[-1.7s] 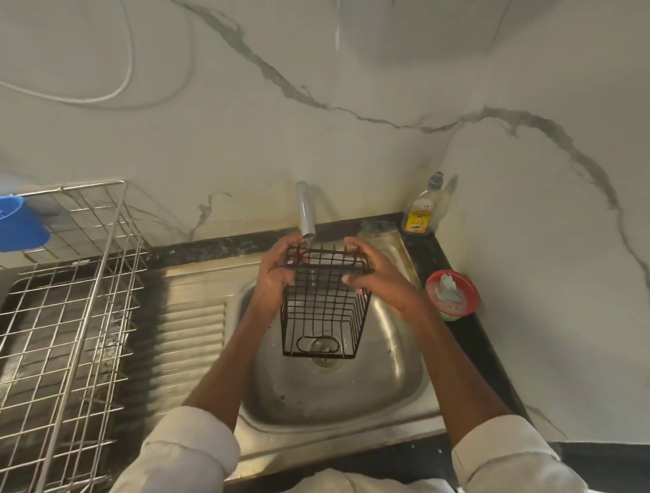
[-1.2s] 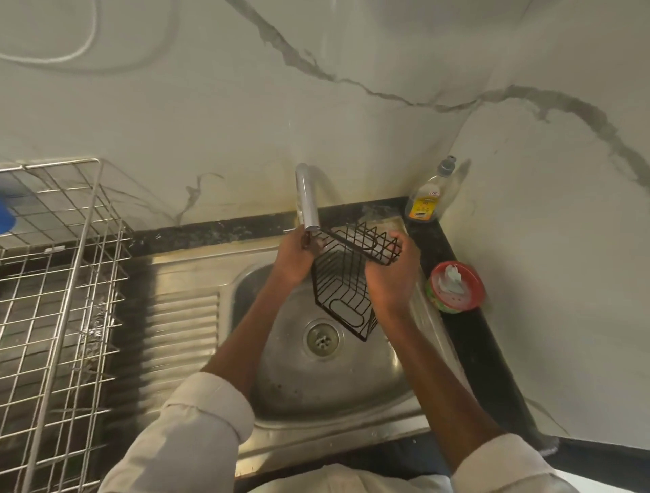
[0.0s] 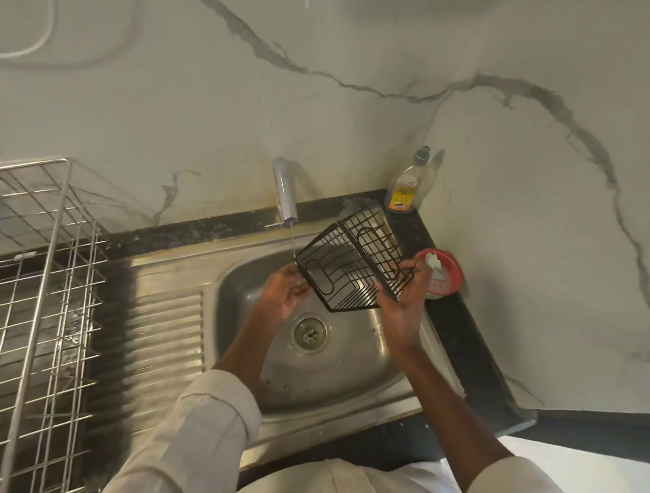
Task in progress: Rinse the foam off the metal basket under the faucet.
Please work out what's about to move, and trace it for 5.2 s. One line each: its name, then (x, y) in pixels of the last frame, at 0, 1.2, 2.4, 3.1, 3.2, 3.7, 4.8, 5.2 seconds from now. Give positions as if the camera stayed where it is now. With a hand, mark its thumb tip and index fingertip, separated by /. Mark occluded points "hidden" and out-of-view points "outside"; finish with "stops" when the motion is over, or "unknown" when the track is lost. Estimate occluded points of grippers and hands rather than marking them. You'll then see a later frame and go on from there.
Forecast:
black wire basket: (353, 262) (342, 255) (278, 257) (327, 289) (329, 295) (313, 306) (337, 281) (297, 286)
left hand: (300, 279)/(307, 270) (284, 258)/(282, 249) (220, 292)/(211, 281) (298, 275)/(299, 285) (300, 284)/(301, 292) (298, 326)/(281, 309) (303, 289)/(301, 248) (273, 308)/(257, 263)
right hand: (376, 290)/(400, 265) (376, 298)/(395, 258) (327, 255)/(321, 244) (369, 312)/(358, 287) (369, 315)/(356, 287) (356, 287)/(359, 284) (347, 290)/(362, 233) (323, 293)/(316, 230)

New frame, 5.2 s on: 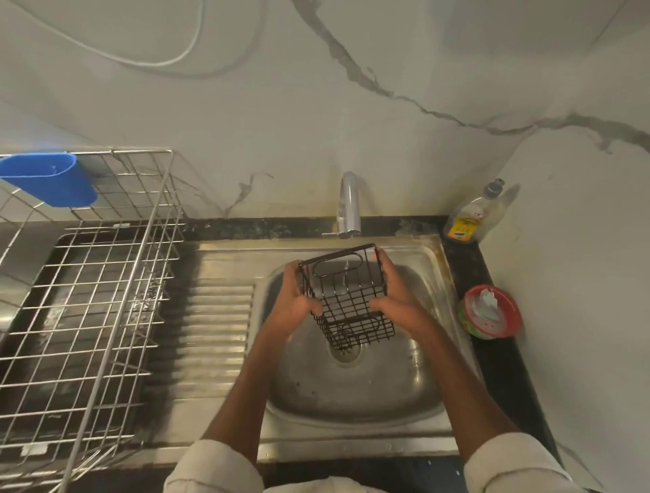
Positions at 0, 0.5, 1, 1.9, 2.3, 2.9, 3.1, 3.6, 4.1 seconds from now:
black wire basket: (345, 297) (324, 290) (335, 295) (369, 295) (359, 297) (348, 306) (353, 308) (395, 278) (340, 280)
left hand: (319, 313)/(311, 267) (301, 310)/(287, 258) (324, 319)/(299, 278) (328, 310)/(344, 261) (322, 289)/(319, 260) (306, 312)/(309, 283) (303, 306)/(307, 274) (343, 271)/(353, 258) (291, 300)/(290, 273)
right hand: (370, 308)/(373, 246) (354, 294)/(349, 231) (366, 291)/(355, 239) (412, 274)/(393, 294) (393, 302)/(379, 305) (399, 307)/(424, 299) (401, 296)/(402, 276) (439, 282)/(451, 253) (394, 291)/(387, 251)

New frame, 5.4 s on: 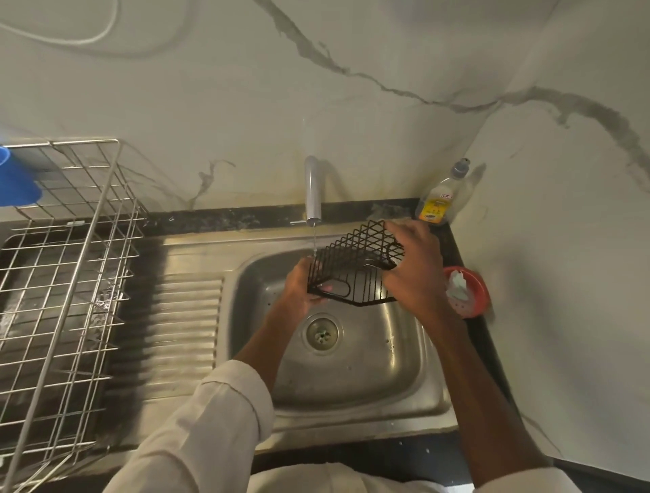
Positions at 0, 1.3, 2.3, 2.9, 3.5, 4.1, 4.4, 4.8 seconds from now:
black wire basket: (355, 265) (271, 294) (339, 283) (344, 293) (313, 299) (327, 326) (326, 308) (320, 306)
left hand: (311, 261)/(324, 269) (220, 324)/(236, 337) (277, 213)/(294, 227) (283, 259)/(287, 291) (250, 305)/(267, 307) (279, 306)/(277, 302) (263, 296)/(261, 282) (259, 299)/(251, 284)
right hand: (380, 270)/(388, 222) (299, 249)/(278, 234) (348, 283)/(369, 251) (366, 295)/(385, 255) (381, 311)/(394, 279) (385, 290)/(387, 287) (401, 287)/(408, 266) (390, 294)/(407, 269)

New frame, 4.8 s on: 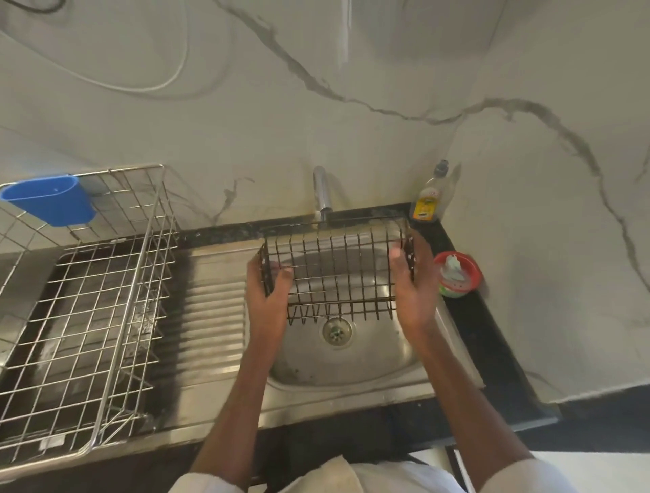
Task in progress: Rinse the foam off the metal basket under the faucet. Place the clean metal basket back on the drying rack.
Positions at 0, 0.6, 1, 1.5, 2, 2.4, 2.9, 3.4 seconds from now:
black wire basket: (338, 271) (332, 298) (322, 290) (352, 310) (261, 298) (4, 270) (47, 306) (59, 311)
left hand: (288, 270)/(279, 262) (294, 287)/(280, 278) (281, 295)/(266, 299) (311, 293)/(296, 279) (218, 279)/(223, 264) outside outside/(18, 294) (15, 293)/(15, 295)
right hand: (394, 251)/(406, 236) (379, 265)/(389, 263) (372, 285)/(396, 297) (374, 299)/(397, 301) (285, 267)/(332, 248) outside/(82, 204) (49, 273)/(99, 268) (73, 276)/(113, 268)

